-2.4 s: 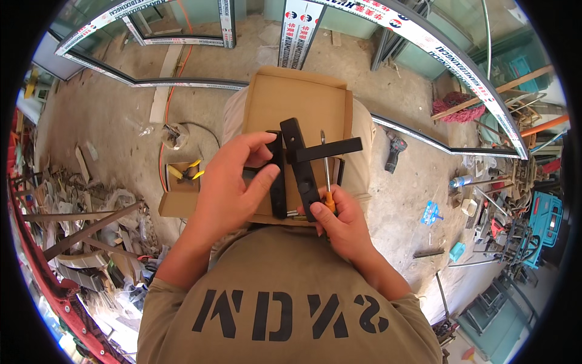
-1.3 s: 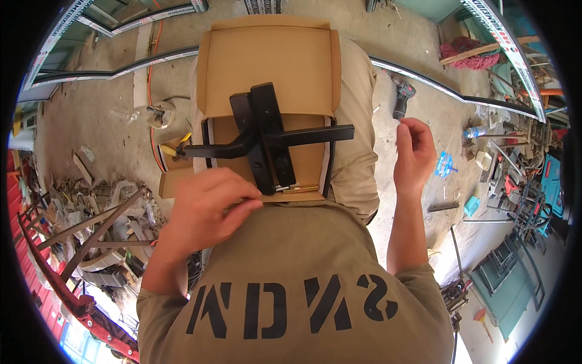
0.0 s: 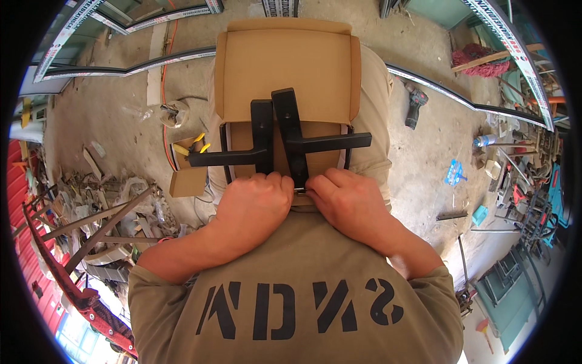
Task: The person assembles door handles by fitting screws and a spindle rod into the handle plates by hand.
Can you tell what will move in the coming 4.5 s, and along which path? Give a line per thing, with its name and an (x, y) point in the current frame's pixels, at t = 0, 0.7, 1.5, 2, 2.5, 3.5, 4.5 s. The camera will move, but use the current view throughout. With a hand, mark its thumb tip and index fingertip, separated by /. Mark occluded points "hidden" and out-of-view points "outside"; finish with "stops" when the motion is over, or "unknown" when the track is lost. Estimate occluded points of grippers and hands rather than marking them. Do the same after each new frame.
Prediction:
silver threaded sleeves with black screws: (299, 190) (282, 191) (299, 174) (331, 165) (360, 150) (329, 170) (317, 171)
left hand: (278, 194)/(273, 195) (273, 205)/(267, 199) (303, 189)/(301, 186) (240, 199)/(243, 174) outside outside outside
right hand: (318, 193)/(320, 192) (308, 198)/(305, 179) (300, 183)/(302, 176) (343, 154)/(331, 154) (373, 138)/(361, 141) (315, 176)/(320, 168) (309, 178)/(319, 172)

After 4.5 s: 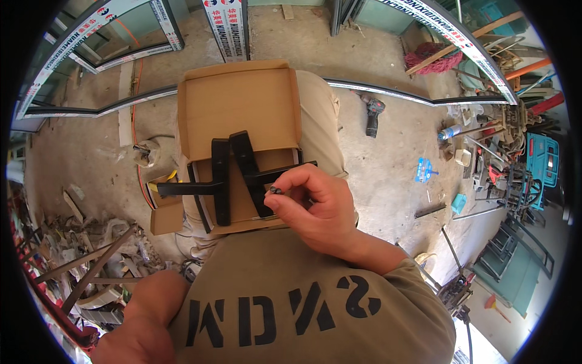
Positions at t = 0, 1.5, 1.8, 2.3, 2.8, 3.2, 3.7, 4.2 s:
silver threaded sleeves with black screws: (275, 191) (262, 190) (273, 204) (269, 193) (268, 176) (263, 166) stops
right hand: (270, 198)/(279, 192) (264, 198)/(270, 190) (273, 214)/(279, 195) (266, 205)/(283, 189) (268, 188)/(268, 182) (267, 177)/(271, 170) (263, 176)/(268, 172) (261, 173)/(267, 170)

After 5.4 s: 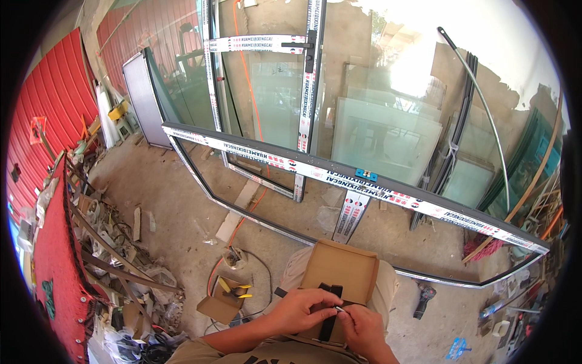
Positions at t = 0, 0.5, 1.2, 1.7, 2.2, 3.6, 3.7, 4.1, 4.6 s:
silver threaded sleeves with black screws: (339, 309) (340, 311) (340, 309) (341, 315) (327, 327) (321, 334) stops
left hand: (337, 312)/(336, 305) (336, 313)/(336, 307) (339, 312)/(339, 304) (335, 316)/(335, 309) (322, 328)/(323, 320) (316, 336)/(316, 329) stops

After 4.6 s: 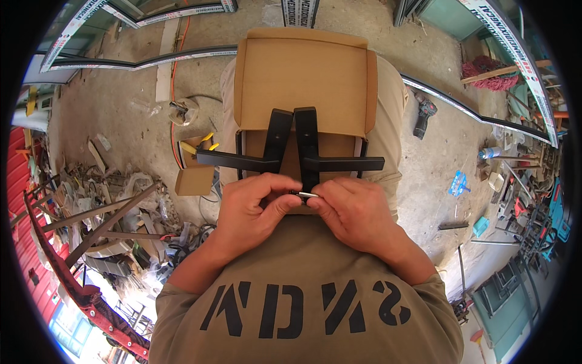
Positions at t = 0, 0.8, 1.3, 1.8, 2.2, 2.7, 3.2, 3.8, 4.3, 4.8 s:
left hand: (298, 200)/(295, 187) (297, 201)/(290, 193) (295, 205)/(294, 184) (296, 198)/(292, 189) (296, 193)/(292, 186) (298, 192)/(292, 185) (299, 191)/(296, 183) (295, 189)/(294, 181) (299, 196)/(300, 189) (302, 203)/(301, 197)
right hand: (310, 202)/(327, 201) (309, 205)/(325, 204) (310, 206)/(326, 204) (308, 210)/(317, 200) (306, 205)/(315, 191) (307, 209)/(315, 191) (311, 204)/(316, 194) (311, 201)/(319, 193) stops

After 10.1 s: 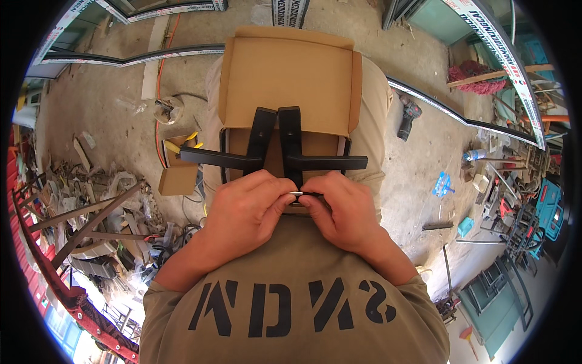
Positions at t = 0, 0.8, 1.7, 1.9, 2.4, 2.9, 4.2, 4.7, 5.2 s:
silver threaded sleeves with black screws: (296, 193) (299, 192) (299, 197) (296, 196) (291, 220) (288, 226) (299, 211) (261, 218) (249, 232)
left hand: (289, 198)/(290, 189) (292, 196)/(292, 188) (293, 200)/(292, 193) (291, 201)/(291, 194) (287, 225)/(286, 217) (281, 234)/(277, 222) (221, 176)/(219, 165) (238, 155)/(225, 146) (219, 178)/(207, 169)
right hand: (300, 201)/(310, 191) (308, 196)/(313, 189) (309, 199)/(315, 194) (309, 200)/(317, 193) (296, 228)/(297, 212) (297, 229)/(297, 222) (307, 215)/(306, 205) (272, 220)/(270, 211) (259, 233)/(255, 223)

